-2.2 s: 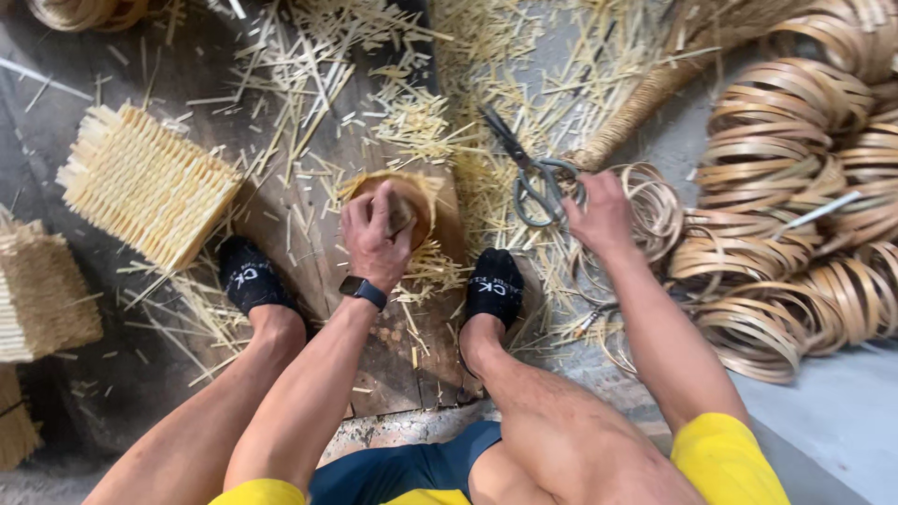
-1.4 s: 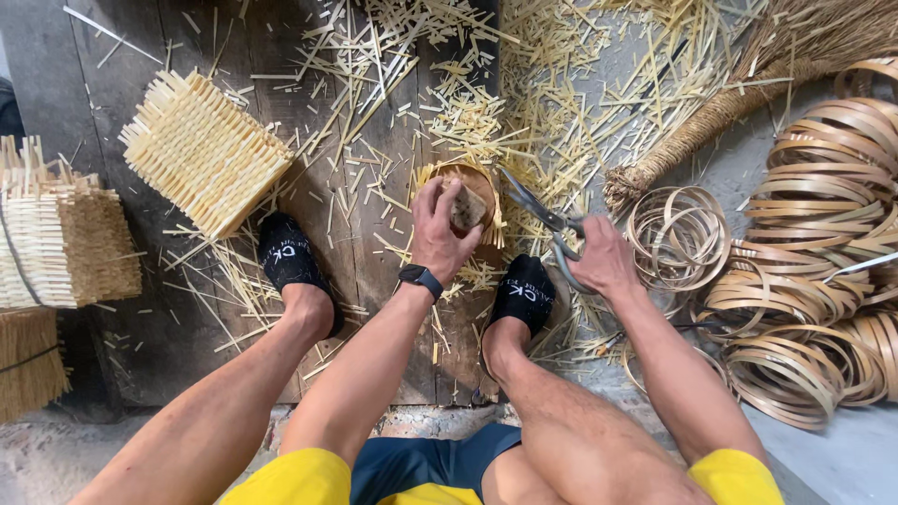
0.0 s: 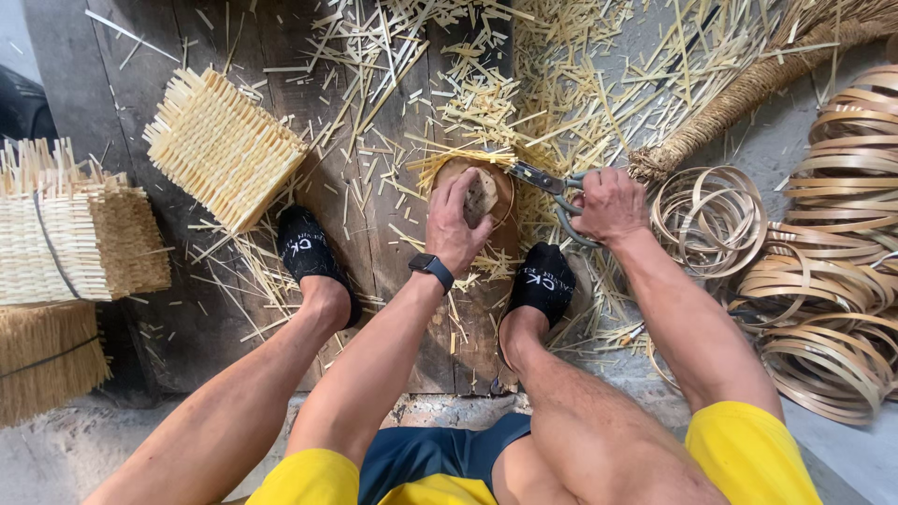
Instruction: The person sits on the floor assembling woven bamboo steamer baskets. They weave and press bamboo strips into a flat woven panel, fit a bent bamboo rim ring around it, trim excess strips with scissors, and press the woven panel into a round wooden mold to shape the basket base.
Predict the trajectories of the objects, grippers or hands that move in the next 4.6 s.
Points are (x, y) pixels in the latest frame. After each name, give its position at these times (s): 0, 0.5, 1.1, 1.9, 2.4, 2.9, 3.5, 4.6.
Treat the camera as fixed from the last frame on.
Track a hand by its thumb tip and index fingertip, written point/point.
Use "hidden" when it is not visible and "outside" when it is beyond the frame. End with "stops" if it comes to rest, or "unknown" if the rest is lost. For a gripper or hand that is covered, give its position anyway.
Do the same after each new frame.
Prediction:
large metal scissors: (551, 184) (544, 178) (545, 181) (537, 176) (537, 178) (596, 151) (593, 142) (593, 142)
round wooden mold with block handle: (474, 195) (476, 198) (472, 191) (481, 197) (481, 201) (474, 202) (482, 224) (472, 219)
round woven bamboo basket base: (471, 191) (472, 191) (470, 187) (481, 197) (480, 202) (474, 201) (482, 220) (454, 210)
left hand: (484, 220)/(468, 170) (467, 227)/(491, 188) (473, 226)/(491, 205) (469, 223)/(467, 170) (451, 223)/(484, 184) (455, 202)/(455, 156) (472, 183)/(468, 175) (448, 210)/(446, 198)
right hand: (573, 192)/(590, 188) (561, 199)/(587, 179) (567, 188)/(586, 189) (569, 200)/(583, 182) (561, 199)/(580, 181) (581, 196)/(626, 165) (511, 208)/(514, 200) (487, 230)/(499, 201)

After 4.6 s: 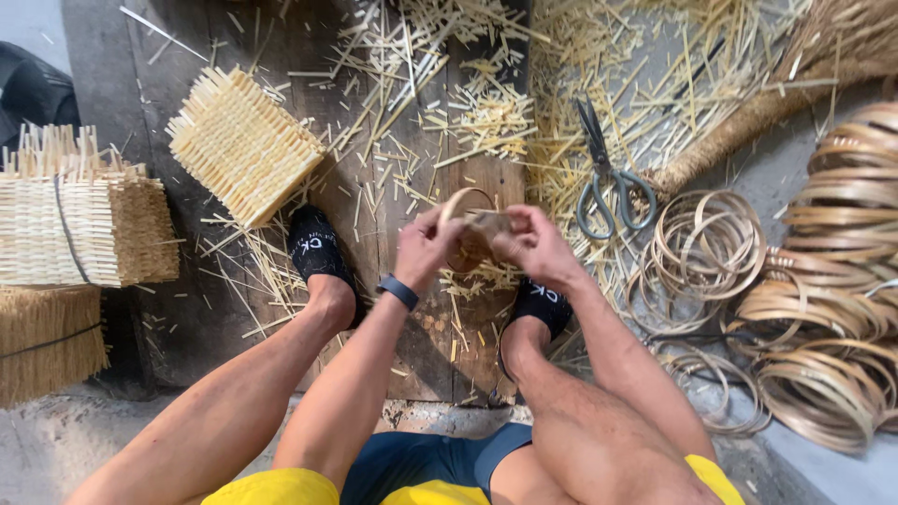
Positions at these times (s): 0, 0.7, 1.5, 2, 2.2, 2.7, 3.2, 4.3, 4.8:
round wooden mold with block handle: (480, 231) (496, 213) (494, 204) (464, 200) (464, 200) (467, 227) hidden hidden hidden
round woven bamboo basket base: (463, 222) (468, 194) outside outside outside hidden hidden hidden hidden
woven bamboo panel: (246, 144) (246, 144) (246, 144) (246, 144) (240, 121) (417, 159) (468, 205) (460, 214) (460, 214)
thin bamboo rim ring: hidden hidden hidden hidden hidden hidden hidden (735, 233) (572, 343)
left hand: (456, 222)/(455, 210) (453, 158)/(462, 166) (479, 186)/(487, 207) (285, 139)/(264, 104) (287, 177)/(263, 149) (437, 215)/(442, 205) (434, 207)/(425, 200) (435, 190)/(425, 166) (511, 182)/(534, 252)
right hand: (495, 242)/(507, 216) (504, 223)/(507, 221) (525, 213)/(504, 201) (498, 209)/(494, 209) (505, 210)/(500, 212) (541, 189)/(514, 191) (501, 214)/(512, 210) (704, 251)/(706, 251) (558, 293)/(561, 275)

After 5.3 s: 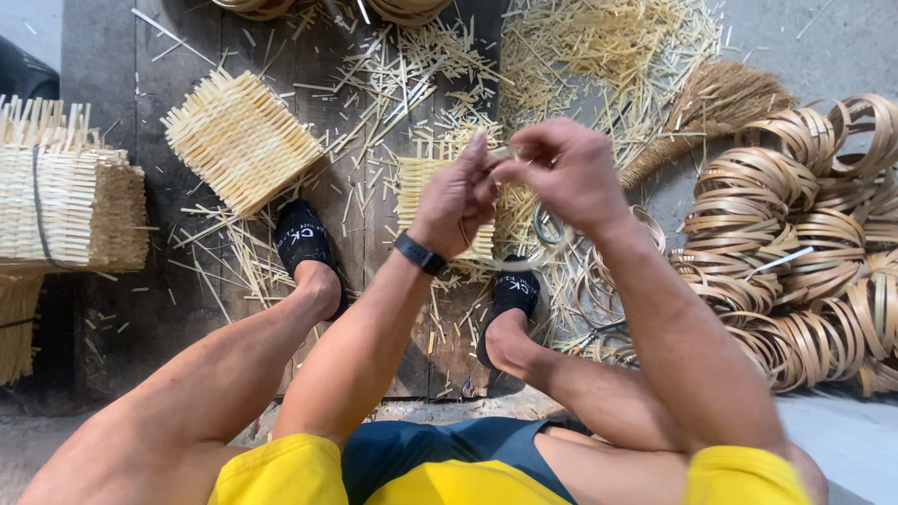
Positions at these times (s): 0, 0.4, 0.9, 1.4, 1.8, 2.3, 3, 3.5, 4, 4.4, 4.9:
woven bamboo panel: (441, 199) (441, 199) (441, 199) (441, 199) (441, 199) (441, 199) (441, 199) (460, 202) (459, 198) (461, 202) (464, 215)
thin bamboo rim ring: (514, 208) (479, 205) (459, 193) (446, 216) (444, 216) (444, 220) (446, 219) (455, 226) (454, 217) stops
left hand: (471, 134)/(493, 172) (454, 148)/(446, 166) (420, 142)/(430, 161) (408, 204)/(407, 198) (409, 206)/(403, 200) (409, 210)/(403, 204) (415, 202)/(411, 199) (455, 185)/(458, 182) (454, 183)/(450, 184) (454, 178)/(451, 182) (445, 242)/(467, 237)
right hand: (500, 168)/(514, 153) (529, 154)/(513, 180) (509, 185)/(504, 182) (482, 213)/(485, 204) (479, 213)/(483, 205) (480, 214)/(482, 210) (477, 214)/(483, 208) (441, 250)/(435, 259) (475, 193)/(480, 203) (484, 187)/(488, 203) (589, 222)/(600, 221)

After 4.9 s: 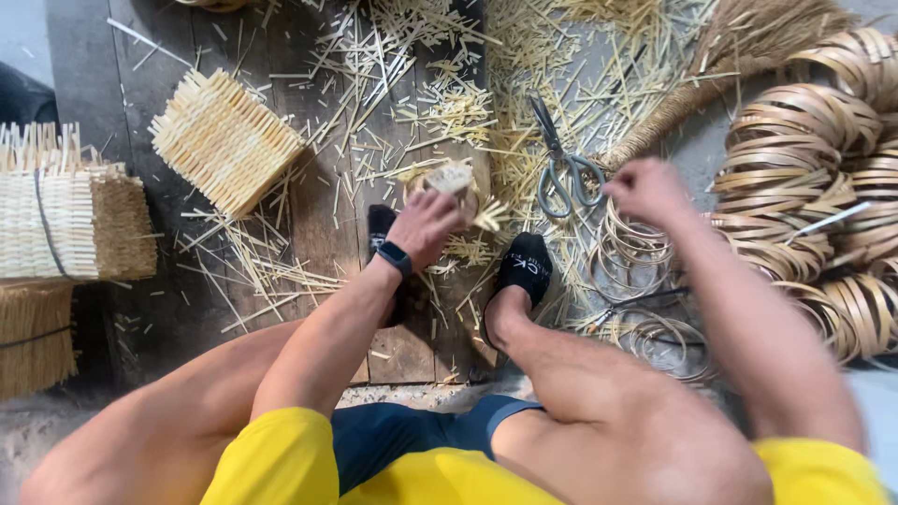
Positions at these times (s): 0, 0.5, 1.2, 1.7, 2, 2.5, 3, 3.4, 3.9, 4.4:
large metal scissors: (556, 154) (557, 162) (496, 212) (514, 192) (523, 186) (517, 179) (510, 176) (511, 175) (511, 176) (523, 184)
round wooden mold with block handle: (446, 189) (439, 206) (443, 186) (452, 187) (451, 189) (456, 183) (453, 185) (452, 187) stops
woven bamboo panel: (446, 196) (442, 203) (438, 174) (450, 175) (450, 179) (451, 168) (449, 175) (451, 179) (452, 184) (448, 187)
thin bamboo rim ring: (443, 198) (438, 208) (443, 184) (452, 184) (451, 187) (455, 183) (453, 185) (452, 188) stops
left hand: (441, 223)/(463, 216) (454, 220)/(454, 177) (459, 215)/(444, 171) (468, 216)/(460, 178) (456, 219)/(459, 183) (456, 205)/(453, 168) (453, 210)/(443, 165) (440, 212)/(448, 170) (460, 216)/(460, 174) (462, 222)/(465, 180)
right hand: (601, 188)/(615, 185) (553, 203)/(565, 192) (482, 239)/(492, 262) (519, 224)/(552, 210) (534, 207)/(556, 199) (527, 208)/(552, 194) (530, 197)/(547, 191) (526, 203)/(548, 185) (525, 204)/(546, 178) (541, 206)/(559, 193)

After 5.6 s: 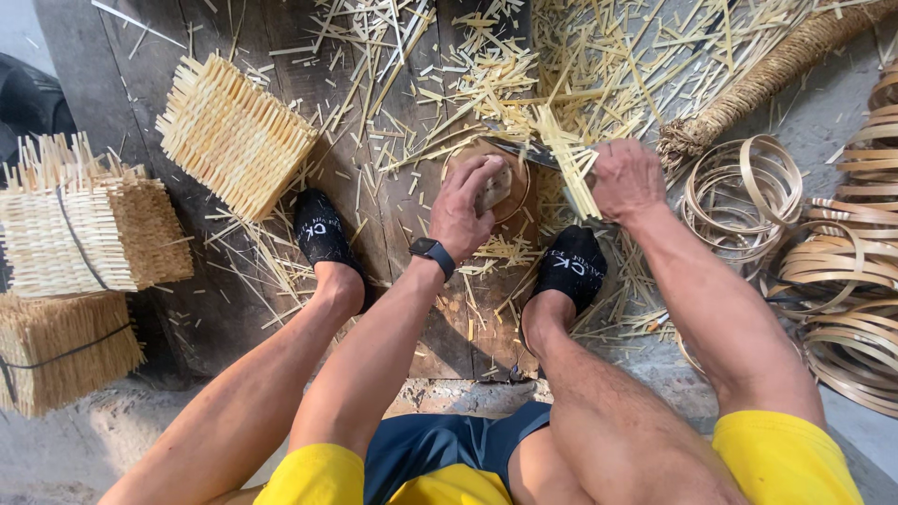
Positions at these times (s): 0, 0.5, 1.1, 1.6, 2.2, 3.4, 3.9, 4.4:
large metal scissors: (553, 160) (558, 161) (627, 130) (627, 121) stops
round wooden mold with block handle: (487, 181) (489, 188) (492, 189) (503, 213) (501, 205) (523, 207) (536, 195) (527, 182)
woven bamboo panel: (487, 180) (489, 187) (492, 189) (503, 210) (501, 205) (511, 192) (450, 183) outside
thin bamboo rim ring: (487, 181) (489, 187) (492, 188) (503, 209) (501, 205) (513, 188) (450, 183) outside
left hand: (484, 209)/(497, 161) (479, 218)/(506, 177) (468, 148)/(451, 128) (490, 178)/(485, 168) (471, 202)/(477, 205) (511, 184)/(503, 171) (437, 135)/(439, 141) (472, 113)/(482, 134)
right hand: (600, 158)/(605, 162) (602, 161)/(616, 169) (588, 179)/(614, 152) (533, 193)/(535, 189) (535, 206)/(537, 212) (509, 219)/(525, 199) (557, 197)/(547, 207) (550, 189)/(532, 185)

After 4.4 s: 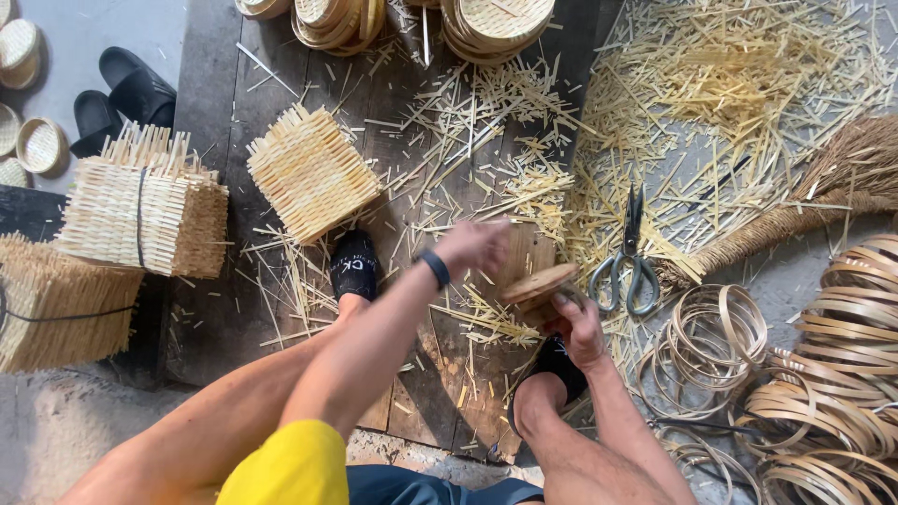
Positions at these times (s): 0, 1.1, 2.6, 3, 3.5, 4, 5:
round wooden mold with block handle: (540, 288) (494, 267) hidden hidden hidden hidden hidden
woven bamboo panel: (313, 173) (305, 163) (489, 274) stops
thin bamboo rim ring: hidden hidden (722, 341) (604, 313) (577, 363) (540, 315) (501, 291)
left hand: (508, 222)/(510, 239) (307, 167)/(308, 160) (439, 272)/(406, 246) (514, 243)/(531, 258) (536, 284)/(556, 293) (507, 180)/(518, 254) (474, 228)/(466, 254)
right hand: (559, 298)/(543, 291) (550, 285)/(539, 285) (707, 340)/(737, 339) (651, 355)/(645, 349) (595, 319)/(602, 306) (519, 249)/(517, 238) (548, 238)/(554, 274)

